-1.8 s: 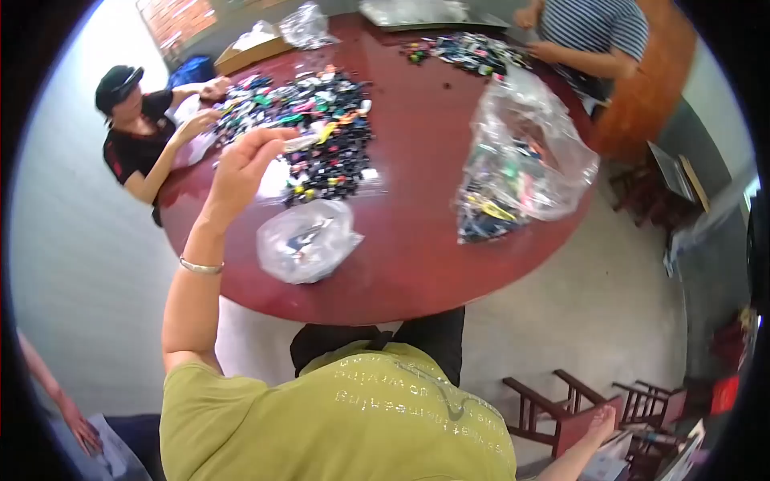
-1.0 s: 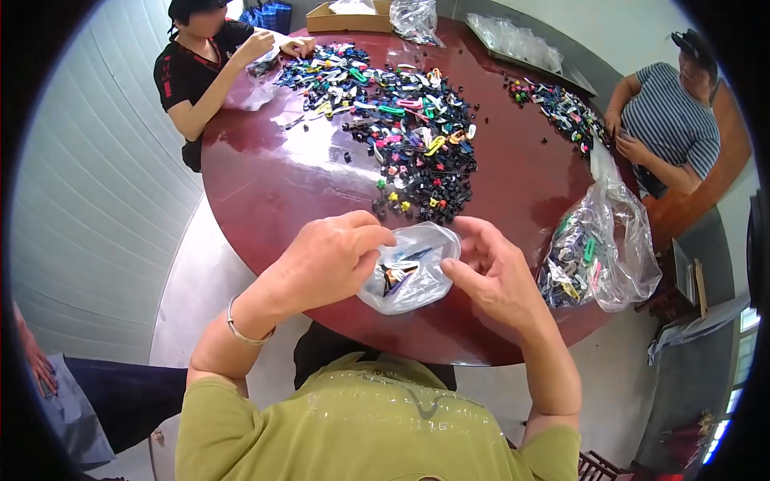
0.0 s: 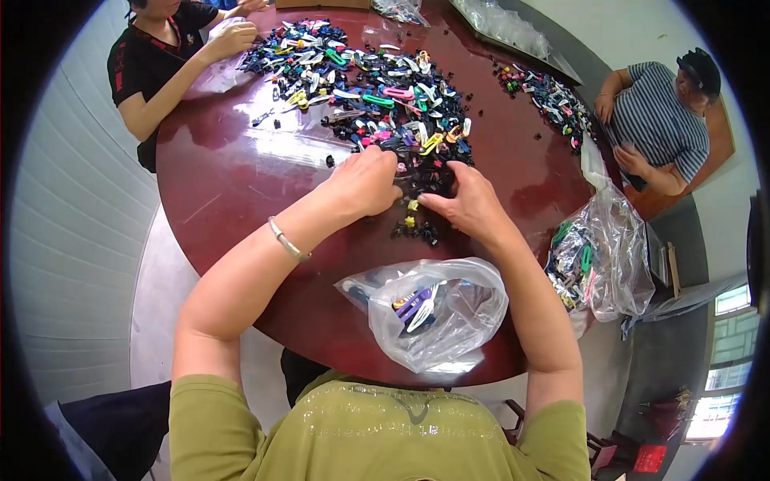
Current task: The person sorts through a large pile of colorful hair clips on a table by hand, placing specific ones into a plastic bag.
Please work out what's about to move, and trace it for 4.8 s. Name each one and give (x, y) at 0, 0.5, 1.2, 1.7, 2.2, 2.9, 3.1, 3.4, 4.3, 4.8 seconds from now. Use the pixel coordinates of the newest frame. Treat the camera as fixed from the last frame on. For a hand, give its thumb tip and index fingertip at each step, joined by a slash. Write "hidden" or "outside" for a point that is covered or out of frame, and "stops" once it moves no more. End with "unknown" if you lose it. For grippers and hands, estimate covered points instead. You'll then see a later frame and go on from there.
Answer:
yellow hair clip: (431, 143) (431, 143) (431, 143) (431, 143) (405, 139) (401, 171) stops
orange hair clip: (454, 133) (454, 133) (454, 133) (454, 133) (454, 133) (454, 133) (454, 133) (454, 133) (454, 133) (430, 158)
white snap hair clip: hidden hidden hidden hidden hidden hidden hidden hidden (363, 209) (382, 182)
left hand: (393, 192)/(381, 171) (377, 161)/(358, 148) (382, 163)/(355, 144) (396, 239)/(382, 143) (386, 161)/(368, 128) (403, 198)/(370, 135) (394, 195)/(372, 137) (382, 171)/(367, 143) (367, 177)/(347, 150) (383, 199)/(367, 172)
right hand: (423, 203)/(449, 167) (466, 234)/(473, 192) (416, 142)/(433, 125) (421, 114)/(446, 107) (407, 131)/(413, 109) (376, 106)/(407, 77) (390, 105)/(412, 81) (394, 109)/(401, 87) (469, 144)/(477, 134) (439, 143)/(438, 141)

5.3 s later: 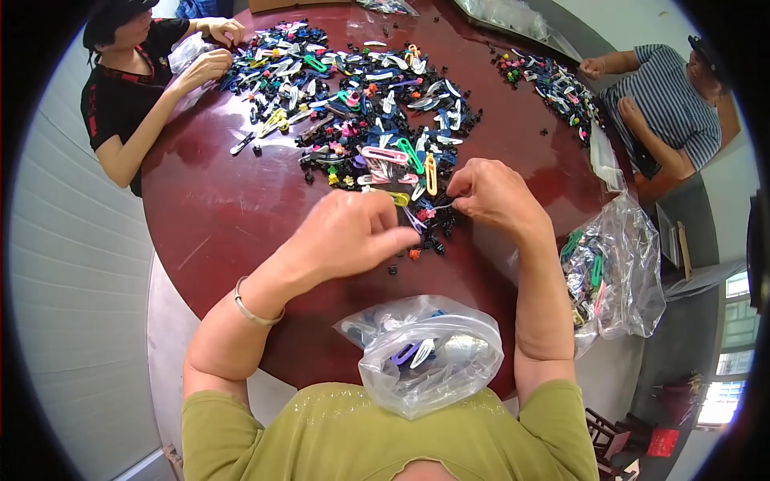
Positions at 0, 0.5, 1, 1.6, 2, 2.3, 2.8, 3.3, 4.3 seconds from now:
clear plastic bag: (426, 351) (430, 325) (420, 279) (421, 301) stops
white snap hair clip: (446, 204) (446, 191) (450, 270) hidden hidden hidden hidden hidden hidden
white snap hair clip: (370, 210) (363, 202) hidden hidden hidden (358, 199) (363, 201) (368, 200) hidden
left hand: (402, 242)/(382, 231) (409, 296)/(398, 289) (398, 237)/(395, 230) (387, 202)/(384, 216) (357, 206)/(350, 203) (352, 210)/(335, 202) (368, 219)/(346, 213) (360, 213)/(353, 214) (370, 188)/(371, 170)
right hand: (463, 205)/(458, 193) (469, 195)/(467, 192) (483, 257)/(482, 249) (453, 199)/(455, 184) (451, 195)/(455, 186) (454, 192)/(461, 190) (459, 246)/(450, 224) (410, 199)/(401, 182) (435, 192)/(432, 186)

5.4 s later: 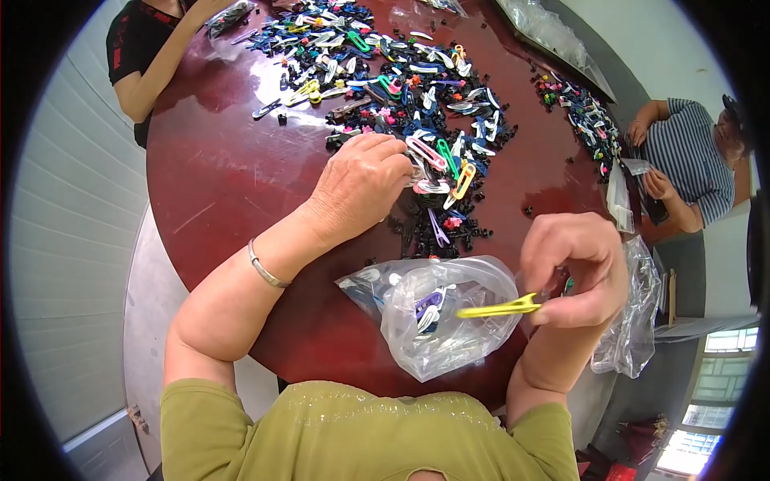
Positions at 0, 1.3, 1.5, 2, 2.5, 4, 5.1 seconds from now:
yellow hair clip: (498, 308) hidden hidden hidden (411, 269) stops
orange hair clip: (463, 180) (465, 308) hidden hidden hidden hidden hidden
dark metallic hair clip: hidden hidden (440, 175) (484, 182) hidden hidden hidden
left hand: (402, 176)/(403, 170) (398, 164)/(403, 154) (399, 162)/(406, 151) (399, 161)/(390, 155) (382, 217)/(369, 208) (390, 192)/(389, 171) (419, 193)/(417, 182)
right hand: (538, 311)/(541, 277) (506, 266)/(500, 248) (460, 187)/(458, 174) (494, 214)/(503, 195) (442, 214)/(444, 202) (453, 204)/(464, 203) (450, 199)/(452, 187)

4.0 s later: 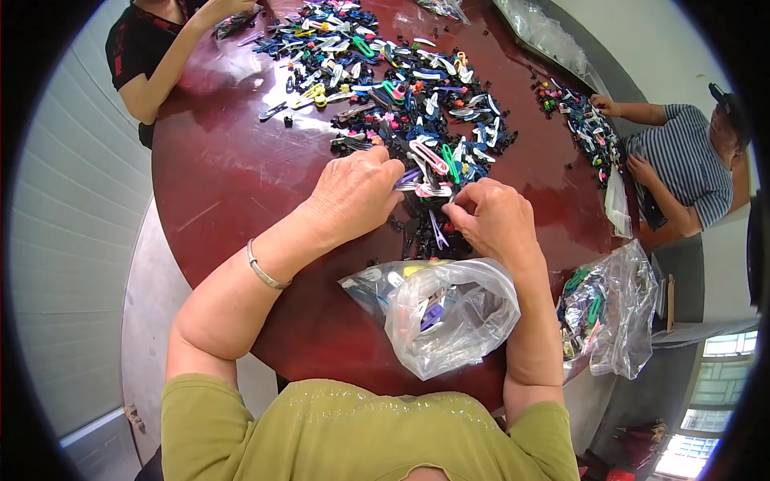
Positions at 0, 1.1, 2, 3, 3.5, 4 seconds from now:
pale pink hair clip: (433, 190) (439, 194) (449, 190) (425, 314) stops
purple hair clip: (408, 178) hidden hidden (405, 178) (407, 175) (411, 163)
black hair clip: hidden hidden hidden (429, 205) (443, 197) hidden
left hand: (393, 196)/(393, 175) (421, 196)/(419, 186) (426, 187)/(428, 186) (394, 188)/(394, 173) (393, 180)/(393, 169) (398, 171)/(398, 158)
right hand: (454, 208)/(464, 207) (452, 203)/(453, 192) (476, 207)/(479, 189) (443, 214)/(448, 205) (462, 208)/(467, 210) (463, 188)/(469, 177)

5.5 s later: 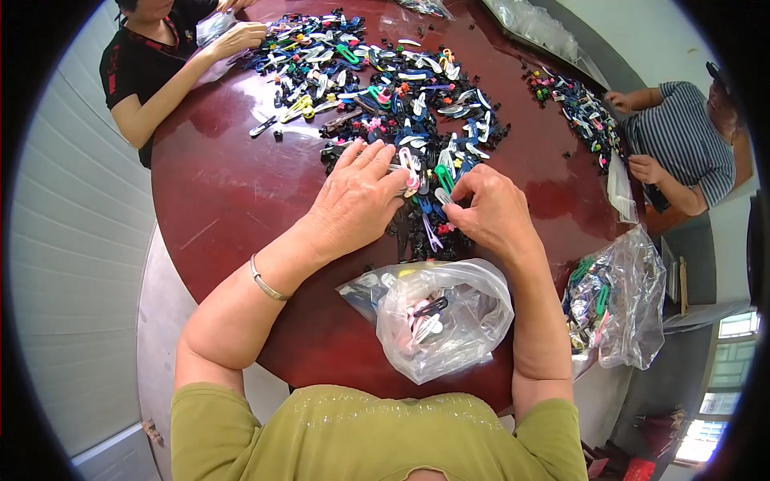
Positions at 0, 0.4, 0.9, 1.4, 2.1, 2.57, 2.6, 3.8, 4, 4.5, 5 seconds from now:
lavender hair clip: (431, 232) (431, 232) (431, 232) (431, 232) (431, 232) (431, 232) (431, 232) (440, 211) (441, 207) (430, 204) (430, 195)
left hand: (395, 200)/(404, 171) (395, 201)/(401, 170) (393, 200)/(400, 173) (393, 198)/(398, 173) (395, 198)/(391, 184) (413, 233)/(417, 224) (413, 233)/(415, 224) (418, 217)/(415, 216) (422, 210)/(416, 208) (418, 207)/(416, 200) (407, 201)/(406, 189)
right hand: (454, 206)/(461, 202) (467, 205)/(475, 202) (434, 210)/(445, 201) (467, 207)/(478, 209) (467, 217)/(465, 209) (464, 220)/(464, 212) (463, 220)/(463, 212) (492, 281)/(495, 278) (458, 206)/(460, 191) (431, 212)/(433, 200) (440, 208)/(443, 195)

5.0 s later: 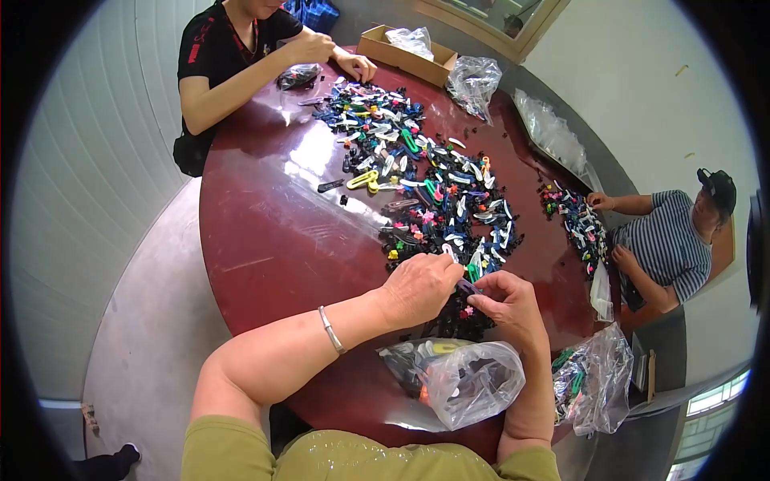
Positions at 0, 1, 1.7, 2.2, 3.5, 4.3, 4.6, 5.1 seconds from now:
lavender hair clip: (468, 287) (467, 273) (475, 267) (474, 340) (437, 386) stops
large pink hair clip: hidden (455, 259) (455, 259) (455, 259) (455, 259) (455, 259) (451, 260) (461, 279)
green hair clip: (473, 272) (473, 272) (473, 272) (473, 272) (473, 272) (473, 272) (466, 283) (475, 292)
left hand: (450, 288)/(452, 280) (458, 286)/(458, 271) (456, 280)/(452, 275) (431, 265)/(429, 257) (431, 270)/(434, 259) (434, 262)/(438, 247) (431, 265)/(439, 246) (442, 279)/(451, 265)
right hand: (473, 298)/(477, 289) (473, 287)/(476, 274) (479, 283)/(486, 268) (513, 298)/(513, 295) (490, 304)/(494, 296) (495, 267)/(502, 256) (475, 269)/(478, 258) (479, 273)/(481, 267)

